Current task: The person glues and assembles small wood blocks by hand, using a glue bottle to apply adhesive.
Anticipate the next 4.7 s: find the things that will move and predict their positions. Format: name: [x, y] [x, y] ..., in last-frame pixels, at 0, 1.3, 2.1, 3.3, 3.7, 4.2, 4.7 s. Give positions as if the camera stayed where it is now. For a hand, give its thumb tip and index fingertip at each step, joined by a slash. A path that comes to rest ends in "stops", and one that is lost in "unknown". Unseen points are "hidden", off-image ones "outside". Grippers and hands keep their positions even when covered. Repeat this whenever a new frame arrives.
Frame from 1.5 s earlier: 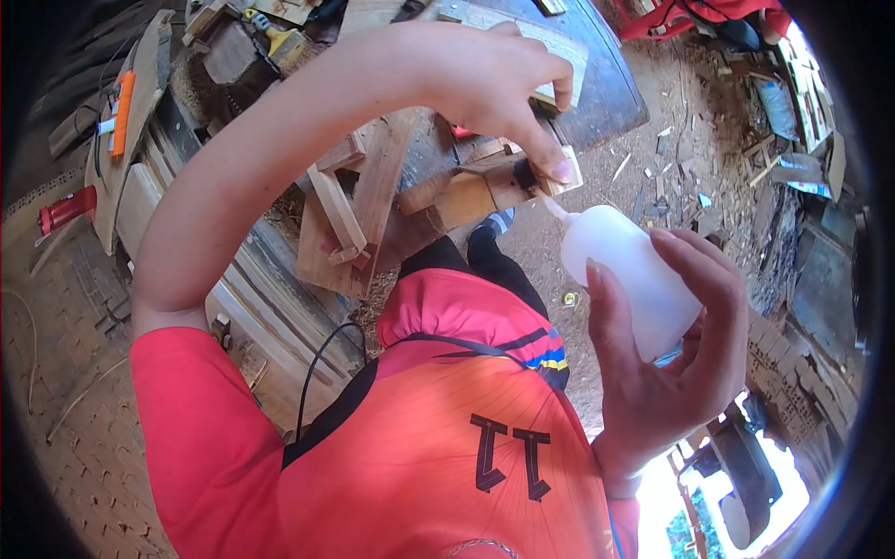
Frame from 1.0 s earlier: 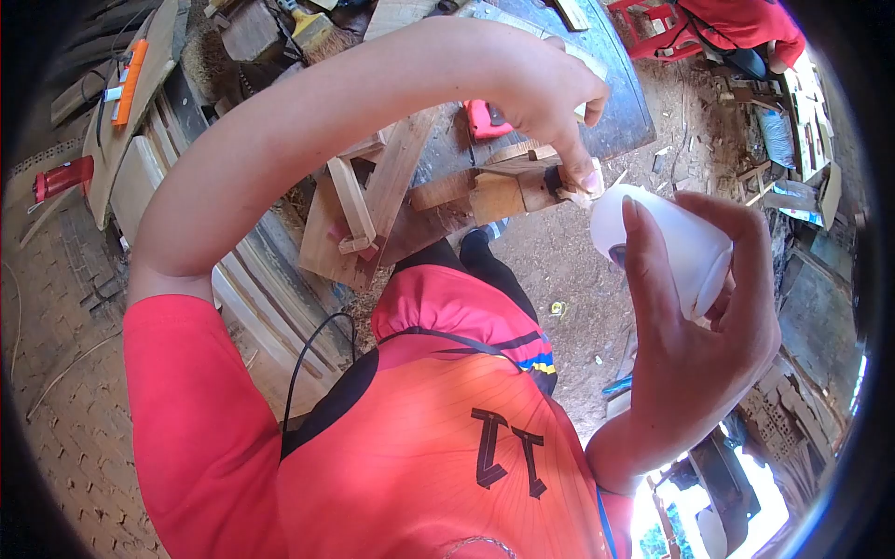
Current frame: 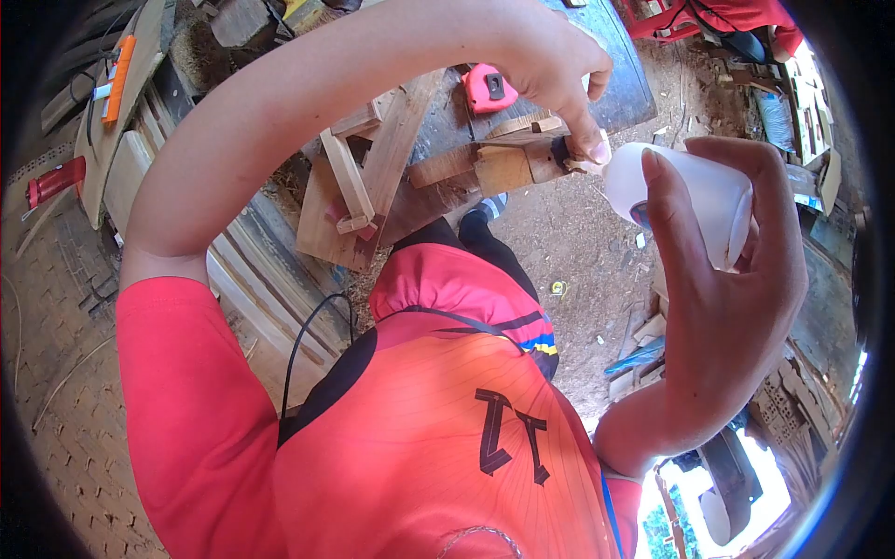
white plastic glue bottle: [677, 201] [650, 218] [645, 235] [642, 242] [646, 249] [648, 266] [649, 257]
left hand: [600, 168]/[567, 96] [590, 160]/[569, 95] [589, 164]/[572, 95] [584, 162]/[570, 124] [589, 163]/[576, 119] stops
right hand: [658, 170]/[694, 154] [646, 210]/[681, 174] [647, 222]/[678, 183] [637, 235]/[672, 193] [637, 247]/[675, 210] [635, 256]/[677, 222] [631, 239]/[674, 206]

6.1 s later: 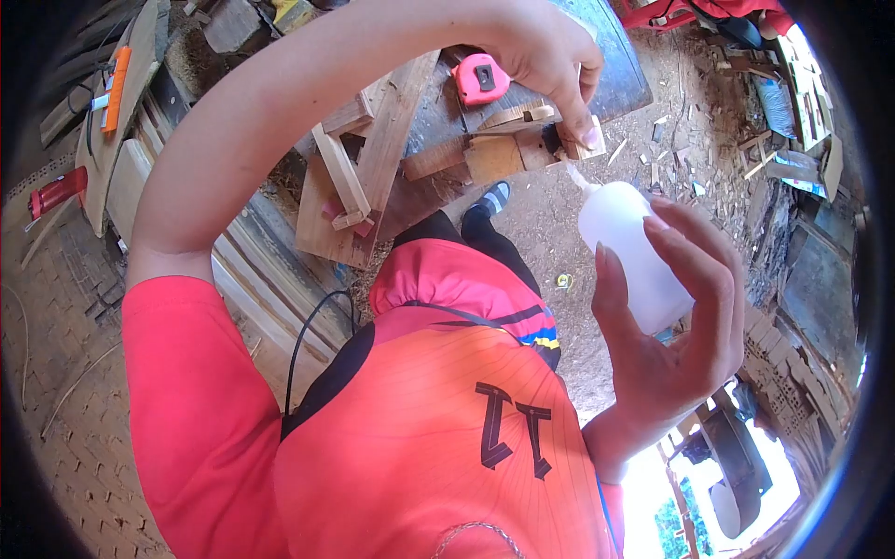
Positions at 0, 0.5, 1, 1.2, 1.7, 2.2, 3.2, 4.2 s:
white plastic glue bottle: [633, 253] [615, 262] [643, 200] [654, 123] [634, 85] stops
left hand: [587, 146]/[561, 99] [601, 145]/[564, 94] [594, 146]/[566, 95] [576, 136]/[557, 84] [569, 134]/[557, 78] [575, 134]/[555, 82] [589, 122]/[594, 69] [458, 270]/[438, 238]
right hand: [611, 250]/[654, 216] [602, 276]/[637, 228] [620, 207]/[652, 191] [633, 125]/[663, 118] [625, 107]/[680, 105] [603, 147]/[603, 112] [606, 148]/[591, 119] [598, 142]/[578, 107]

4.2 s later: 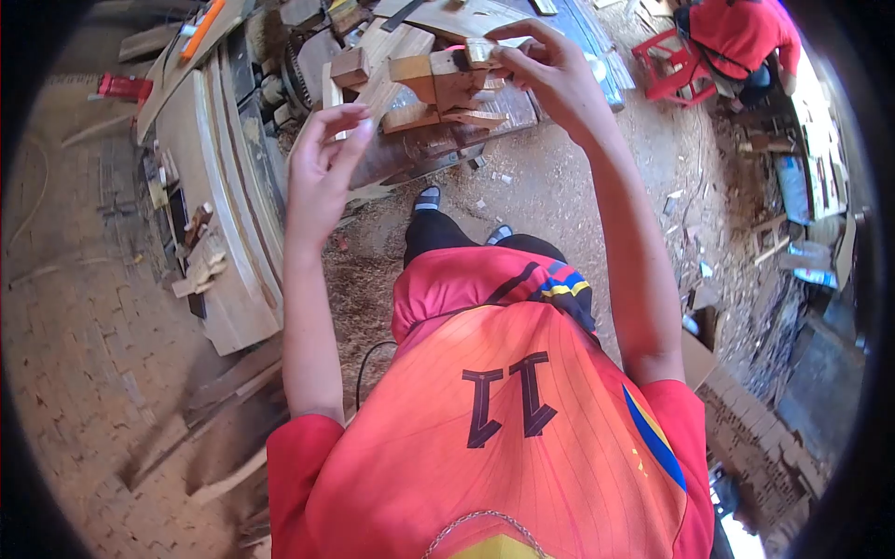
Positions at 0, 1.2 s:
left hand: [368, 128]/[364, 110] [452, 100]/[432, 58]

